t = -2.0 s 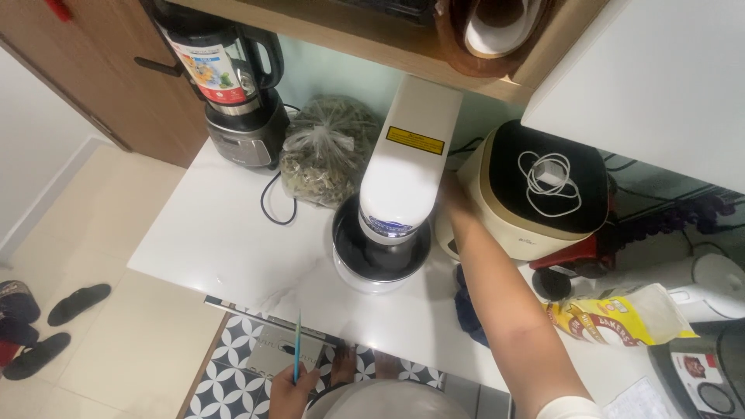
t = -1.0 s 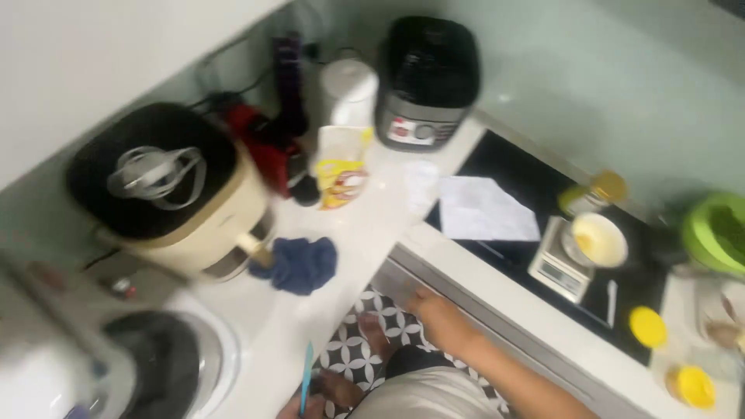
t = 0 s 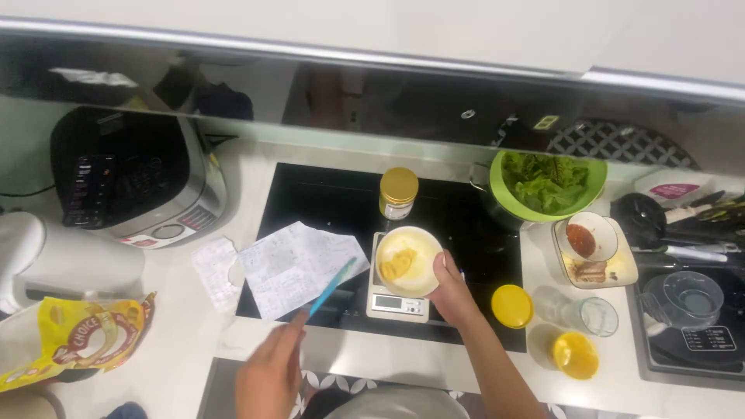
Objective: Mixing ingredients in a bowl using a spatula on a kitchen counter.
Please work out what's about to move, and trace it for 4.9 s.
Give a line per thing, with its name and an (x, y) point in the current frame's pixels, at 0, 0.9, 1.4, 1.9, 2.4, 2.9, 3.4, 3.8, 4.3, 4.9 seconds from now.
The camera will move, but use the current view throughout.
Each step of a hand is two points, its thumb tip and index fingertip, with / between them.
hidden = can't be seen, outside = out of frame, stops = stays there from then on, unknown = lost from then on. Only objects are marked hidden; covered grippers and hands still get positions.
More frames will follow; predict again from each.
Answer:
blue silicone spatula: (322, 298) (352, 317) (330, 301) (322, 299) (328, 289) (327, 292) (325, 288) (332, 312) (355, 319) (396, 339)
white bowl of yellow butter mixture: (410, 262) (388, 284) (381, 290) (372, 277) (370, 280) (373, 285) (372, 287) (383, 279) (415, 293) (442, 309)
left hand: (295, 352)/(303, 313) (328, 322)/(341, 325) (321, 327)/(333, 295) (316, 330)/(327, 301) (311, 328)/(322, 300) (311, 332)/(329, 299) (313, 340)/(333, 301) (318, 336)/(337, 296) (359, 349)/(371, 321) (389, 350)/(390, 345)
right hand: (440, 255)/(434, 250) (440, 272)/(413, 249) (441, 275)/(394, 267) (415, 302)/(389, 263) (404, 311)/(389, 261) (411, 305)/(390, 265) (418, 301)/(391, 268) (431, 296)/(398, 271) (465, 288)/(429, 277) (479, 314)/(442, 267)

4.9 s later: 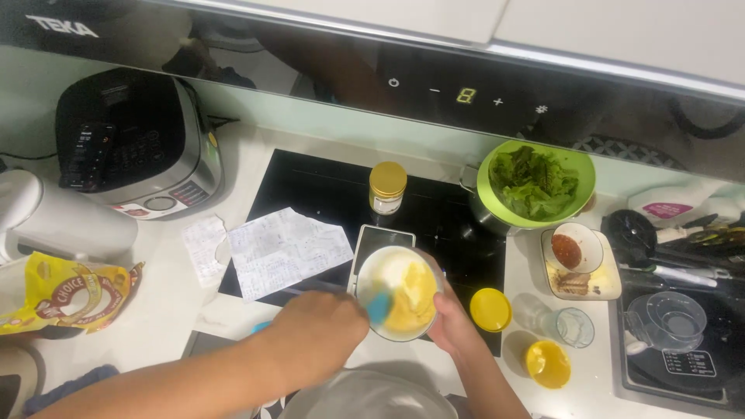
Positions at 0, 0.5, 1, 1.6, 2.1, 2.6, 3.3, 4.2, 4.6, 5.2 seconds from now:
blue silicone spatula: (347, 314) (369, 281) (377, 272) (355, 311) (337, 301) (321, 303) (210, 406) (209, 386) (279, 363) (368, 351)
white bowl of yellow butter mixture: (399, 293) (411, 291) (415, 280) (413, 291) (399, 296) (390, 286) (294, 310) (300, 334) (342, 317) (384, 312)
left hand: (338, 324)/(340, 320) (344, 303)/(382, 272) (363, 312)/(382, 275) (351, 321)/(373, 287) (343, 324)/(358, 306) (325, 337)/(322, 329) outside/(242, 414) (209, 408)/(221, 379) (278, 381)/(281, 333) (340, 356)/(349, 361)
right hand: (435, 302)/(411, 259) (456, 288)/(424, 274) (467, 288)/(426, 272) (464, 288)/(424, 274) (454, 289)/(415, 280) (428, 271)/(396, 270) (321, 267)/(288, 281) (338, 310)/(304, 308) (389, 306)/(353, 300) (412, 305)/(399, 273)

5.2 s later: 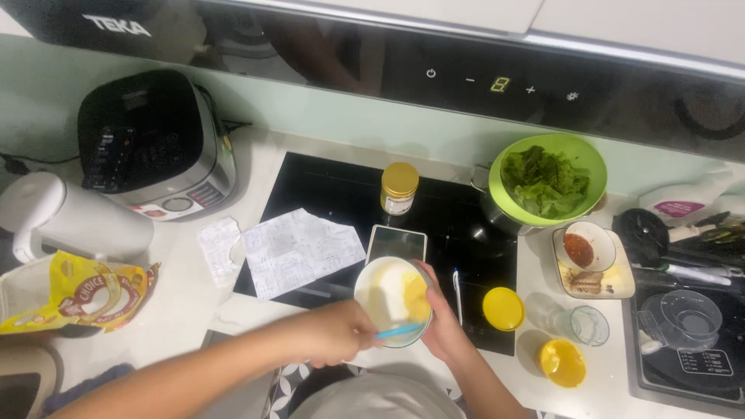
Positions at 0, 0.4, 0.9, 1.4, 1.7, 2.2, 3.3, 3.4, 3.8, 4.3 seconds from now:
blue silicone spatula: (378, 336) (362, 273) (359, 297) (348, 283) (361, 269) (363, 277) (348, 269) (346, 293) (352, 272) (359, 277)
white bowl of yellow butter mixture: (393, 301) (409, 285) (412, 274) (406, 281) (404, 277) (400, 278) (397, 282) (400, 272) stops
left hand: (351, 340)/(359, 346) (347, 287)/(370, 257) (354, 309)/(371, 279) (349, 305)/(359, 292) (342, 302)/(349, 289) (344, 301)/(351, 287) (336, 282)/(357, 254) (337, 299)/(351, 274) (333, 302)/(343, 287) (340, 299)/(346, 285)
right hand: (422, 294)/(408, 263) (458, 271)/(422, 268) (461, 267)/(425, 259) (457, 269)/(422, 261) (454, 270)/(422, 263) (451, 269)/(417, 262) (445, 267)/(410, 262) (446, 266)/(412, 257) (443, 265)/(414, 258) (447, 267)/(416, 264)

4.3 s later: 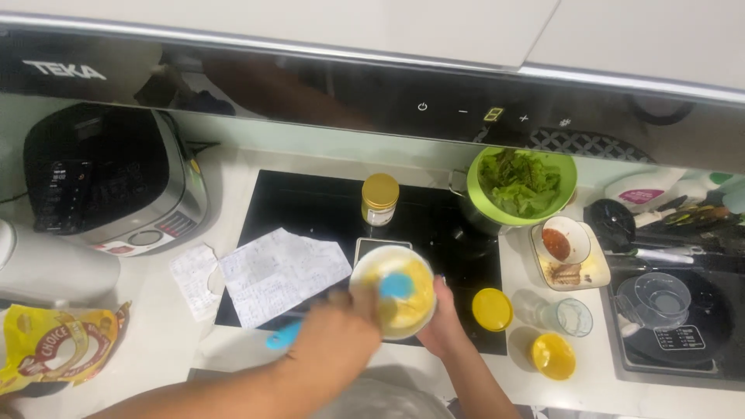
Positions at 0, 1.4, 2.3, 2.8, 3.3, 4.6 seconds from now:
blue silicone spatula: (361, 301) (348, 286) (348, 315) (336, 306) (345, 303) (355, 290)
left hand: (344, 327)/(348, 311) (353, 310)/(361, 299) (350, 327)/(362, 319) (354, 327)/(357, 328) (360, 323)/(368, 322) (356, 293)/(354, 277)

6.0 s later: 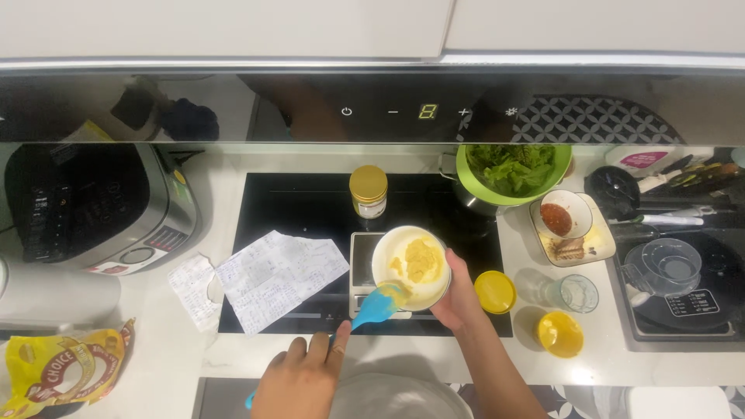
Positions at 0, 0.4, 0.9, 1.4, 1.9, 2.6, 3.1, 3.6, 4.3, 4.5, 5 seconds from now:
blue silicone spatula: (349, 328) (364, 309) (342, 297) (367, 292) (350, 278) (341, 275) (337, 303) (355, 313) outside outside outside
white bowl of yellow butter mixture: (411, 268) (413, 266) (414, 269) (418, 258) (427, 263) (412, 272) (438, 252) (405, 274) (319, 316) (272, 374) outside
left hand: (317, 363)/(340, 319) (328, 345)/(347, 310) (298, 344)/(327, 296) (344, 335)/(365, 307) (324, 315)/(342, 278) (292, 323)/(321, 275) (294, 338)/(320, 306) (340, 349)/(358, 305) outside outside outside
right hand: (451, 254)/(423, 248) (451, 251)/(424, 245) (444, 255)/(428, 230) (456, 241)/(421, 240) (468, 239)/(415, 240) (456, 250)/(424, 244) (487, 233)/(443, 225) (459, 280)/(413, 266) (342, 319)/(327, 311) (291, 347)/(268, 352) outside

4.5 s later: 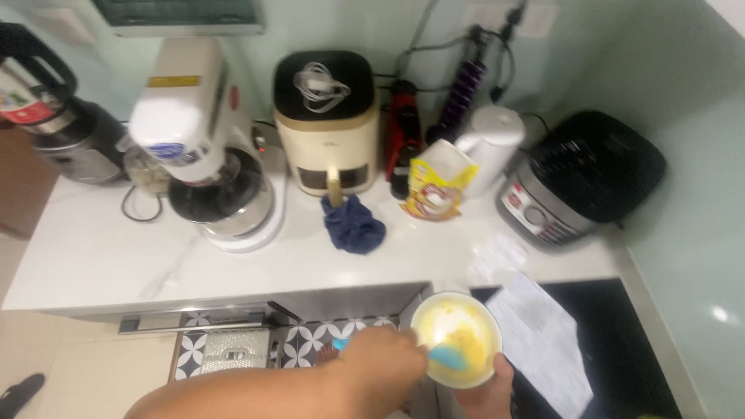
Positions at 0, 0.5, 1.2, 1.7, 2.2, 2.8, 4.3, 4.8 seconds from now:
blue silicone spatula: (413, 353) (301, 278) (350, 255) (453, 307) (541, 369) (590, 376) (611, 387) (618, 401)
white bowl of yellow butter mixture: (455, 340) (374, 280) (408, 284) (491, 352) outside outside outside outside
left hand: (398, 366)/(406, 349) (302, 293)/(303, 284) (348, 260)/(362, 250) (441, 314)/(461, 313) (519, 387)/(548, 387) (580, 360)/(593, 368) (580, 368)/(601, 375) (586, 372)/(613, 383)
right hand: (490, 360)/(469, 331) (404, 284)/(384, 270) (418, 300)/(420, 285) (529, 391)/(510, 355) outside outside outside outside

